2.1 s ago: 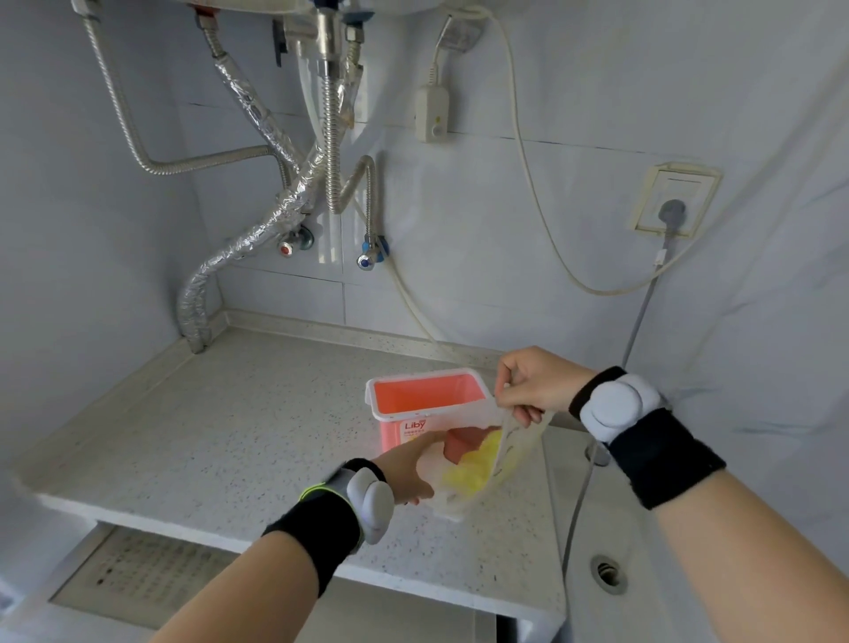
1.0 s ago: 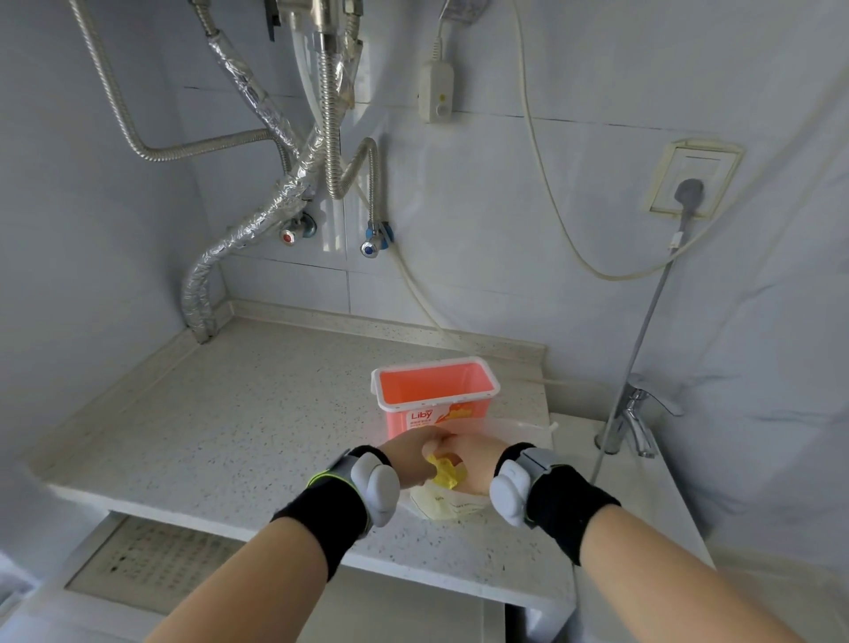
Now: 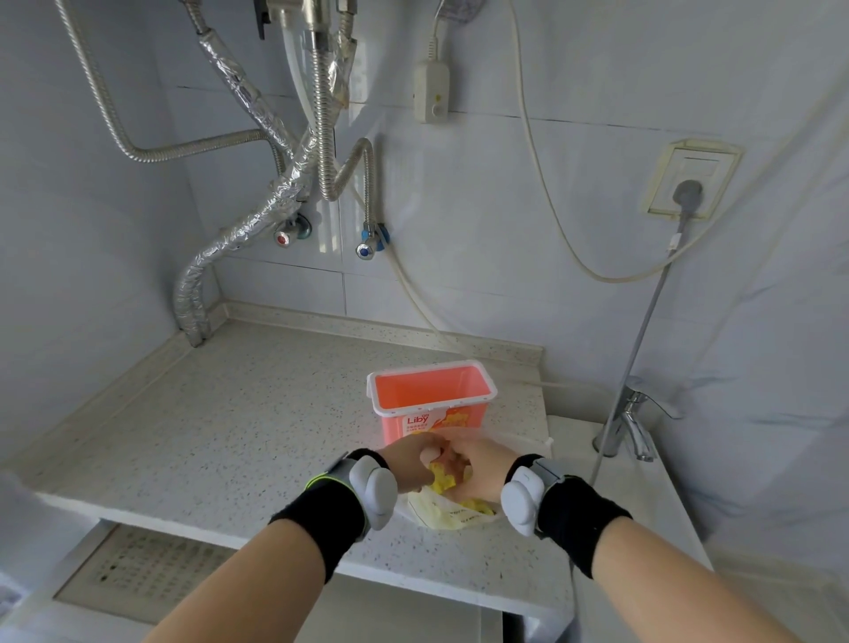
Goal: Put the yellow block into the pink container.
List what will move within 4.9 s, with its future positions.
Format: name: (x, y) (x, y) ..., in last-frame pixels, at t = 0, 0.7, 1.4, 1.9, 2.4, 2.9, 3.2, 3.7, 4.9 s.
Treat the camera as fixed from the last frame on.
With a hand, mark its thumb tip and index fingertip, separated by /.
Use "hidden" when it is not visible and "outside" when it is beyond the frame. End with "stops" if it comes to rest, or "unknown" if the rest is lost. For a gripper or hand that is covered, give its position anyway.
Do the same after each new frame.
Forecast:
small yellow block: hidden hidden hidden hidden (460, 454) (455, 365) (464, 366) (453, 389) hidden
right hand: (443, 489)/(439, 466) (438, 487)/(438, 477) (443, 480)/(436, 464) (436, 486)/(425, 473) (468, 462)/(465, 450) (459, 365)/(462, 357) (469, 362)/(464, 354) (456, 360)/(460, 365) (471, 466)/(454, 449)

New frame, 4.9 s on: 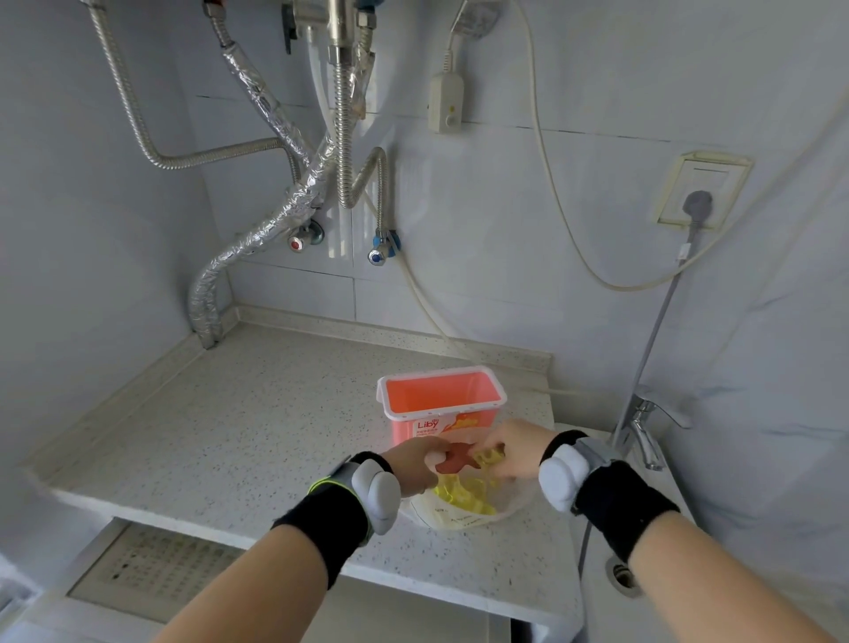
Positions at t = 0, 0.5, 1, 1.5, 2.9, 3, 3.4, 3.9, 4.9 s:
small yellow block: (488, 457) (424, 384) hidden hidden hidden hidden hidden hidden hidden
small yellow block: hidden hidden hidden hidden hidden hidden (470, 515) (477, 377) hidden
left hand: (428, 475)/(450, 441) (430, 472)/(450, 445) (436, 477)/(451, 445) (438, 481)/(453, 441) (442, 486)/(457, 447) (442, 486)/(458, 446) (441, 489)/(456, 448) (434, 487)/(451, 448) (428, 491)/(448, 448)
right hand: (481, 472)/(464, 454) (408, 385)/(410, 382) (453, 455)/(461, 472) (467, 493)/(451, 479) (471, 483)/(465, 485) (475, 499)/(473, 496) (476, 528)/(475, 514) (464, 375)/(475, 369) (434, 496)/(439, 488)

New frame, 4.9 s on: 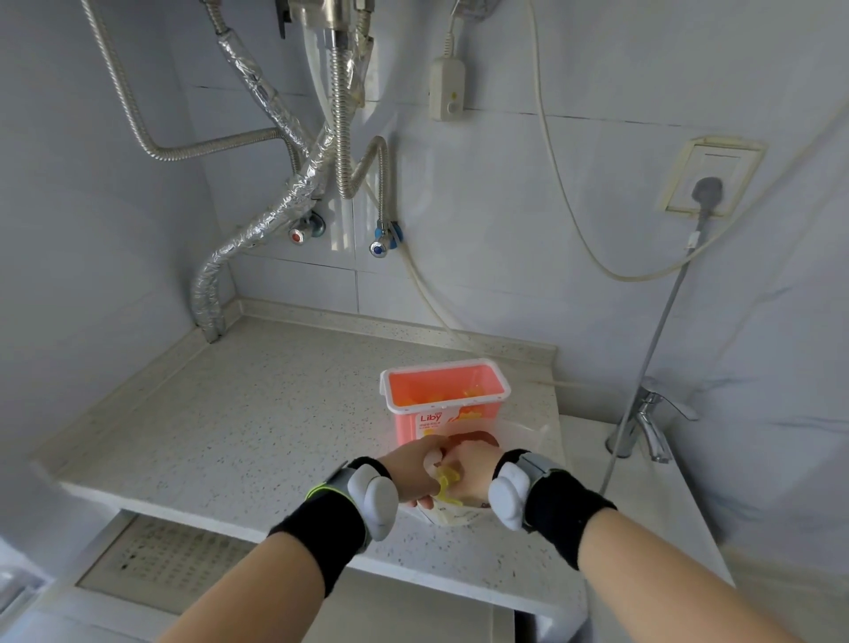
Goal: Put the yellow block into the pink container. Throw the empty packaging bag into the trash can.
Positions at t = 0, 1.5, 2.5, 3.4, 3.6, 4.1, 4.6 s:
translucent packaging bag with red print: (472, 473) (471, 472) (464, 473) (468, 473) (470, 471) (504, 440) (559, 426)
small yellow block: (447, 477) (456, 383) hidden hidden hidden hidden hidden
small yellow block: hidden (452, 498) (434, 493) (438, 384) hidden hidden hidden
left hand: (432, 483)/(452, 440) (421, 482)/(444, 445) (426, 478)/(444, 436) (423, 475)/(446, 436) (423, 475)/(445, 434) (449, 468)/(479, 428) (518, 419)/(504, 463)
right hand: (437, 488)/(443, 480) (447, 389)/(458, 381) (434, 491)/(412, 467) (421, 395)/(419, 384) (444, 366)/(442, 368) (538, 406)/(537, 400) (592, 347)/(612, 371)

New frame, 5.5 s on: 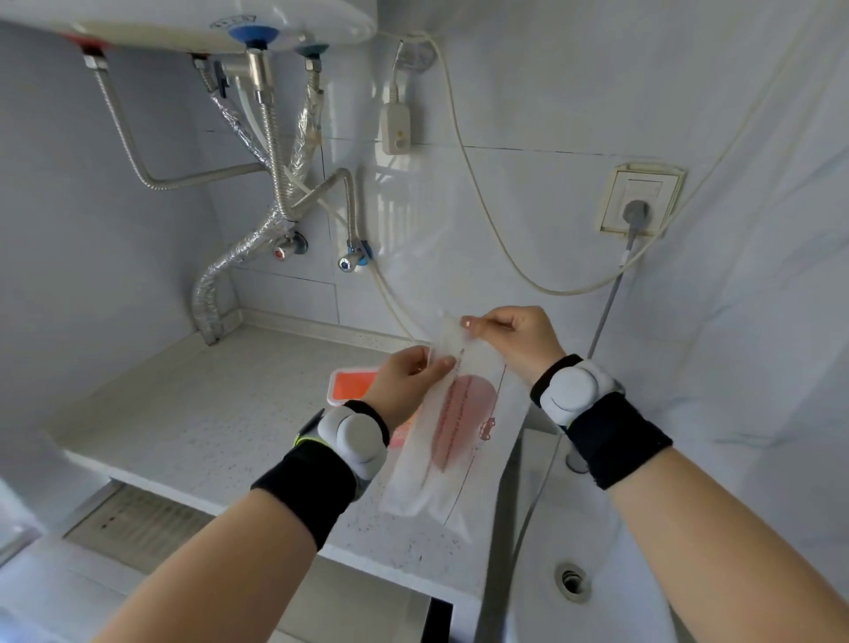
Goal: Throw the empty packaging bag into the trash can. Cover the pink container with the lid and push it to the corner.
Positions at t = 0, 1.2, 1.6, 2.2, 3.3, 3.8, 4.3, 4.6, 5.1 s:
translucent packaging bag with red print: (454, 427) (445, 430) (503, 508) outside outside outside outside stops
left hand: (452, 356)/(450, 369) (413, 435)/(402, 401) (467, 493)/(464, 438) outside outside outside outside outside outside
right hand: (461, 322)/(466, 331) (486, 411)/(479, 424) (532, 481)/(520, 469) outside/(735, 631) outside outside outside outside outside

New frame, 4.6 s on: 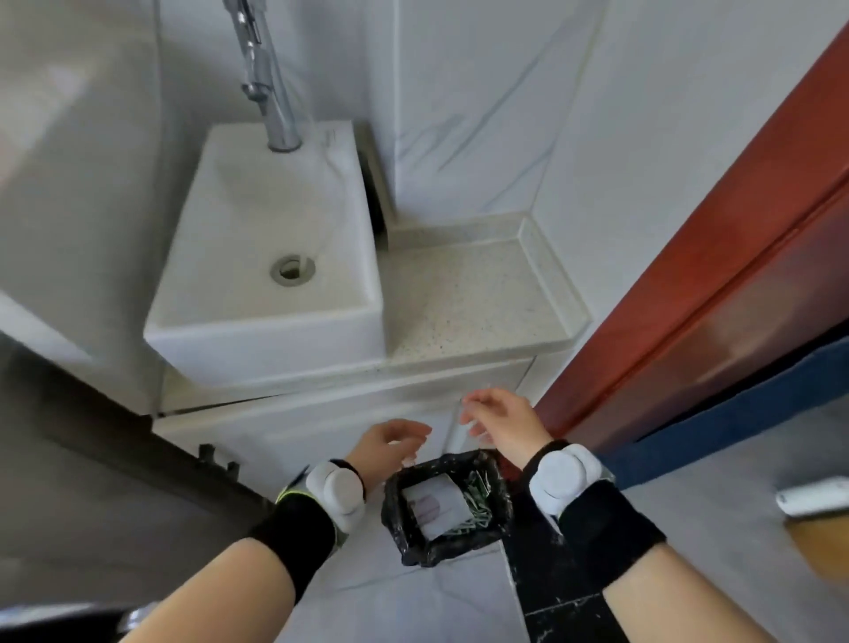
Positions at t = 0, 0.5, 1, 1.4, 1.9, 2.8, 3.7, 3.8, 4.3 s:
left hand: (416, 443)/(430, 437) (119, 99)/(159, 63) outside outside outside outside outside outside outside
right hand: (467, 407)/(463, 409) outside outside outside outside outside outside outside outside

